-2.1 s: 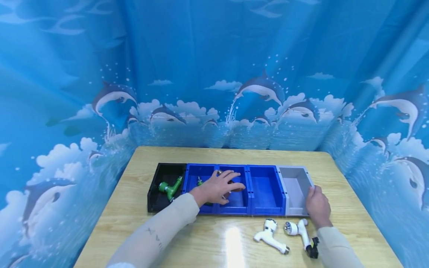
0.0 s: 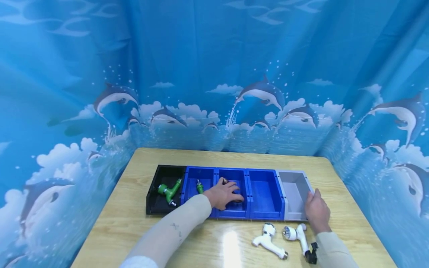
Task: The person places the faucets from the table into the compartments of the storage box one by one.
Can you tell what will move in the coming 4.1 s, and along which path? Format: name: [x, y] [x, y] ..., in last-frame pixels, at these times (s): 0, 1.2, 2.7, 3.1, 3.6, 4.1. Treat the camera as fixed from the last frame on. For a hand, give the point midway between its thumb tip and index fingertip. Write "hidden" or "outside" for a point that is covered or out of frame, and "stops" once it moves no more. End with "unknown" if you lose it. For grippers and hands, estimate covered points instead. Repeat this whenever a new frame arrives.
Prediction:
left hand: [234, 204] [235, 205] [245, 195] [252, 198] [257, 202] [257, 207]

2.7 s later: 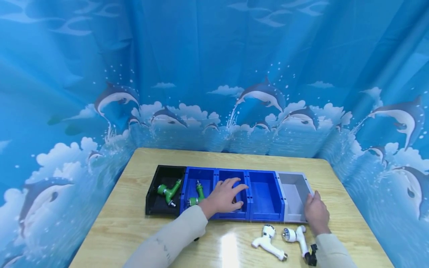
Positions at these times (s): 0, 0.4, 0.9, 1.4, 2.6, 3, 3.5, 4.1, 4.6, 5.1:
left hand: [245, 196] [252, 200] [258, 204] [257, 209] [260, 227] [261, 227] [268, 233] [275, 243] [278, 246] [281, 246]

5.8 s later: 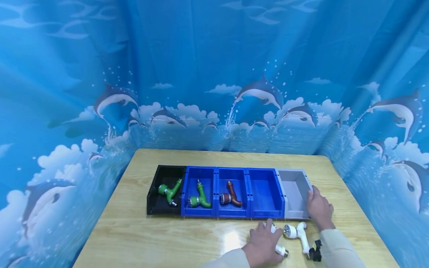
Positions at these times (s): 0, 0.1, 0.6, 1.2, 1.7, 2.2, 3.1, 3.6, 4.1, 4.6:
white faucet: [273, 240] [273, 240] [273, 240] [273, 240] [270, 238] [269, 236] [267, 237] [265, 237] stops
left hand: [283, 247] [283, 247] [284, 248] [285, 244] [286, 245] [285, 247] [281, 248] [278, 247] [275, 248] [273, 249]

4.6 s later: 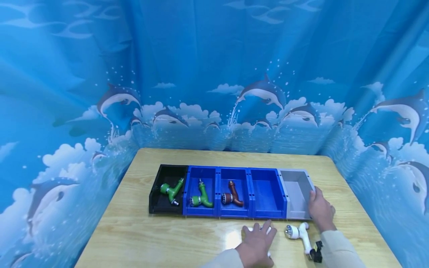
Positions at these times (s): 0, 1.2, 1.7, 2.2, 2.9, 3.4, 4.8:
white faucet: [265, 238] [270, 234] [269, 225] [268, 213] [264, 200] [265, 193] [266, 192]
left hand: [274, 249] [283, 245] [284, 235] [282, 223] [277, 208] [278, 203] [278, 203]

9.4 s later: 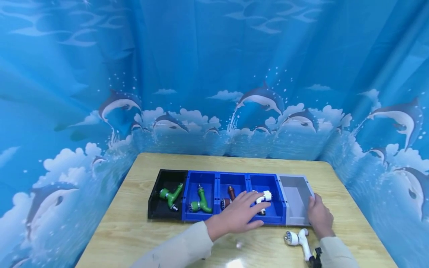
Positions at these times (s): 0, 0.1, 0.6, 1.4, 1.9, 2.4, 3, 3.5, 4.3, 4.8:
left hand: [267, 214] [264, 213] [241, 207] [208, 191] [179, 183] [158, 180] [149, 185] [152, 188] [156, 189] [157, 189]

